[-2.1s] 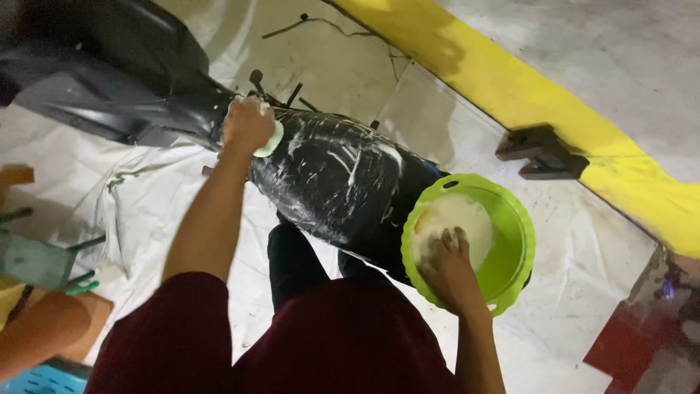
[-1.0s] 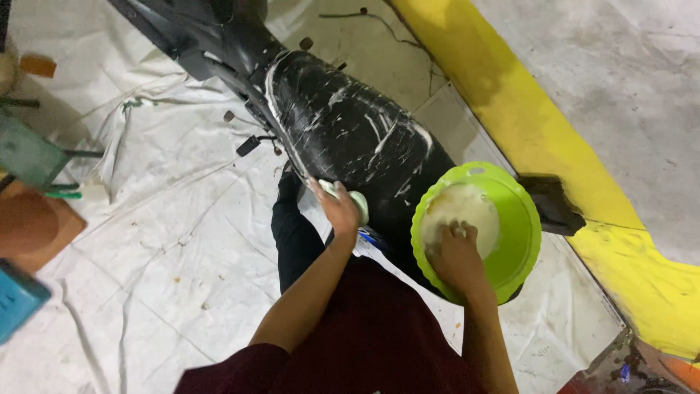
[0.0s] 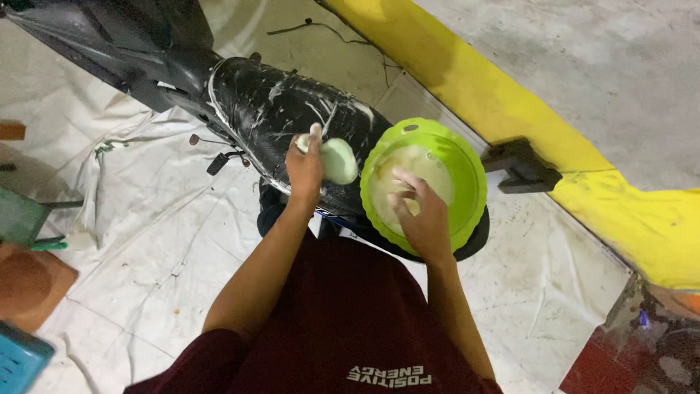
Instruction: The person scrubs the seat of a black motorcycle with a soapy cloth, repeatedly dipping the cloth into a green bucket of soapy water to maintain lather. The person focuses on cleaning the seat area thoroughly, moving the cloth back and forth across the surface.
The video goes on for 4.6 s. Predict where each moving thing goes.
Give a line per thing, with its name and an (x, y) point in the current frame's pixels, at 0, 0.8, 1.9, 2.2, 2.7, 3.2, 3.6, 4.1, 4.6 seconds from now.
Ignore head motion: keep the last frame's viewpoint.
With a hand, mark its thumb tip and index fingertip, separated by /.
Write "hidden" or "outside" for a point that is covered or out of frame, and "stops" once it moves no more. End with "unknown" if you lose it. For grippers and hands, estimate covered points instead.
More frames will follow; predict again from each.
pale green soapy cloth: (332, 159) (433, 175) (424, 197) (424, 196) (347, 94) (323, 124) (350, 119) (325, 79) (294, 74)
left hand: (317, 129)/(320, 140) (376, 170)/(386, 166) (416, 148)/(419, 145) (407, 149)/(403, 167) (341, 99)/(339, 91) (334, 136)/(311, 120) (366, 131)/(343, 96) (332, 74)/(314, 86) (293, 82)/(290, 83)
right hand: (390, 198)/(398, 172) (434, 197)/(438, 181) (427, 207)/(432, 195) (431, 208)/(441, 194) (466, 193)/(477, 178) (439, 190)/(457, 167) (391, 189)/(414, 161) (391, 184)/(411, 157) (393, 179)/(413, 154)

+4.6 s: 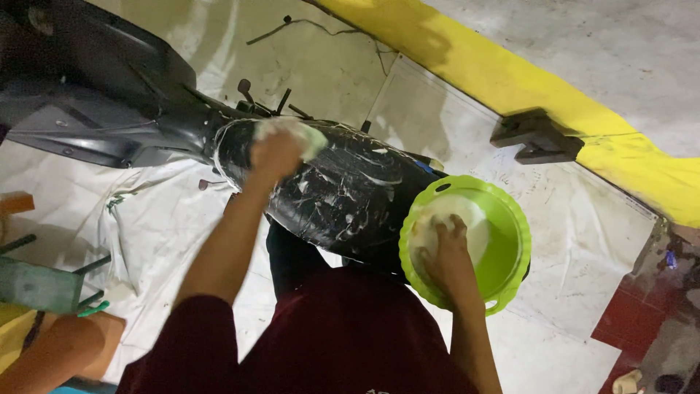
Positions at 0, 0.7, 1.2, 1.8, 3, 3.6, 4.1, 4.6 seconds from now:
pale green soapy cloth: (295, 136) (273, 179) (272, 144) (230, 150) (363, 245) (328, 202) (331, 236) (388, 279)
left hand: (296, 146)/(293, 145) (289, 200)/(308, 175) (295, 156)/(270, 147) (240, 145)/(220, 133) (389, 253)/(386, 228) (354, 210)/(347, 185) (328, 237)/(329, 222) (351, 277)/(364, 259)
right hand: (420, 251)/(435, 220) (420, 252)/(432, 221) (425, 256)/(433, 223) (422, 251)/(430, 220) (424, 258)/(430, 225) (436, 277)/(439, 246) (434, 278)/(437, 256) (408, 287)/(411, 266)

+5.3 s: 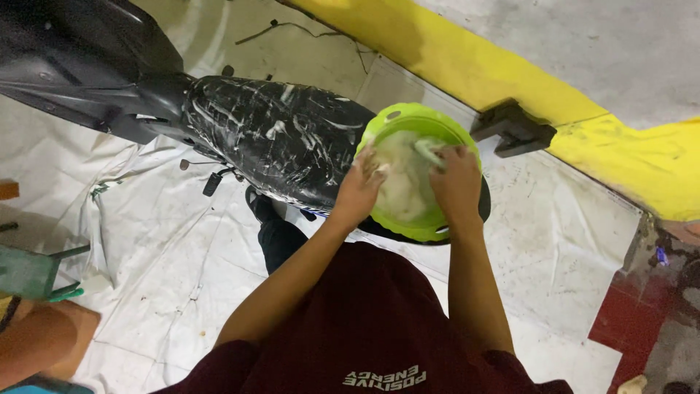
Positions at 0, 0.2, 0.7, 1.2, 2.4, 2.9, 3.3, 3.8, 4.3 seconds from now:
pale green soapy cloth: (430, 153) (439, 152) (368, 145) (298, 143) (237, 89) (216, 140) (190, 99) (310, 141) (312, 145)
left hand: (385, 172)/(371, 142) (378, 171)/(368, 144) (338, 142)/(339, 133) (319, 173)/(310, 146) (252, 106)/(241, 85) (240, 146)/(212, 142) (210, 103)/(183, 95) (322, 166)/(323, 140) (320, 165)/(328, 139)
right hand: (434, 168)/(438, 151) (444, 160)/(453, 147) (419, 172)/(421, 157) (412, 170)/(414, 153) (382, 148)/(376, 125) (376, 137)/(379, 123) (376, 135)/(375, 119) (403, 154)/(405, 142) (413, 170)/(413, 151)

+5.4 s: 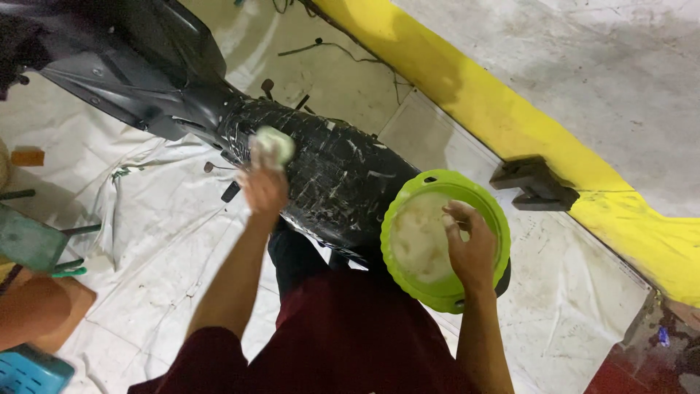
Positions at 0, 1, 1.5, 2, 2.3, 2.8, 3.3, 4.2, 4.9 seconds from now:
pale green soapy cloth: (271, 148) (265, 85) (342, 145) (232, 145) (308, 221) (294, 192) (327, 172) (448, 237) (470, 226)
left hand: (277, 164)/(274, 141) (266, 87)/(253, 93) (328, 162)/(342, 143) (240, 147)/(225, 137) (330, 228)/(304, 223) (325, 198)/(292, 189) (336, 187)/(331, 163) (408, 239)/(431, 225) (410, 236)/(406, 208)
right hand: (449, 217)/(452, 204) (443, 199)/(449, 188) (430, 201)/(432, 188) (428, 225)/(428, 212) (423, 232)/(421, 217) (426, 241)/(425, 228) (442, 250)/(439, 233) (437, 249)/(443, 214) (489, 231)/(489, 211)

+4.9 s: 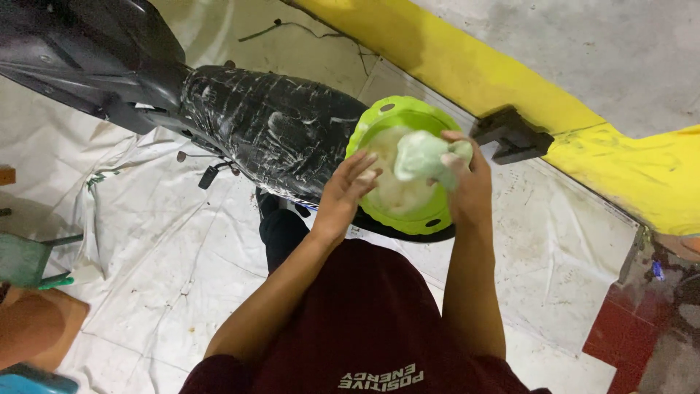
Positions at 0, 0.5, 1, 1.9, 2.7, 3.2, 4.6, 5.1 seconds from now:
pale green soapy cloth: (428, 156) (415, 163) (400, 156) (289, 106) (325, 129) (334, 81) (202, 61) (201, 117)
left hand: (369, 178)/(364, 152) (396, 165)/(405, 156) (400, 165)/(386, 128) (295, 116)/(283, 104) (342, 161)/(330, 127) (347, 99)/(352, 95) (233, 72)/(206, 49) (249, 159)/(222, 152)
right hand: (446, 157)/(445, 138) (425, 171)/(429, 148) (403, 175)/(408, 152) (447, 167)/(449, 151) (390, 191)/(404, 158) (382, 189)/(397, 157) (384, 186)/(397, 157) (385, 191)/(395, 161)

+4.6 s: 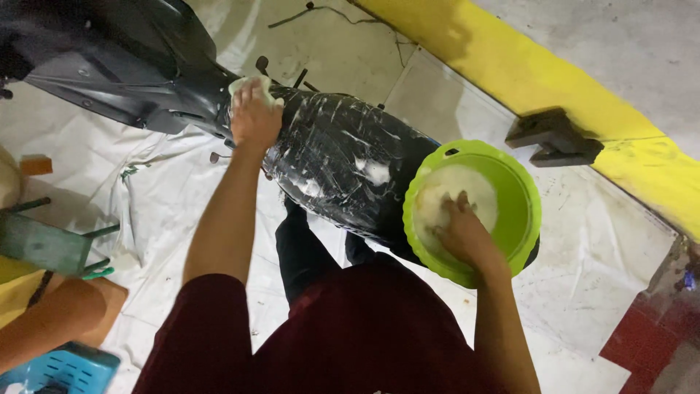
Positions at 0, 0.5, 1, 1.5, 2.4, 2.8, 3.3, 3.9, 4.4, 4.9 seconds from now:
pale green soapy cloth: (252, 92) (251, 151) (255, 142) (326, 211) (262, 132) (258, 138) (264, 77) (350, 120) (371, 152) (285, 176)
left hand: (283, 103)/(255, 77) (298, 192)/(271, 184) (252, 126)/(221, 125) (324, 209)/(298, 205) (252, 120)/(226, 117) (299, 140)/(251, 135) (278, 93)/(259, 87) (331, 149)/(349, 125) (359, 182)/(375, 150) (306, 196)/(294, 177)

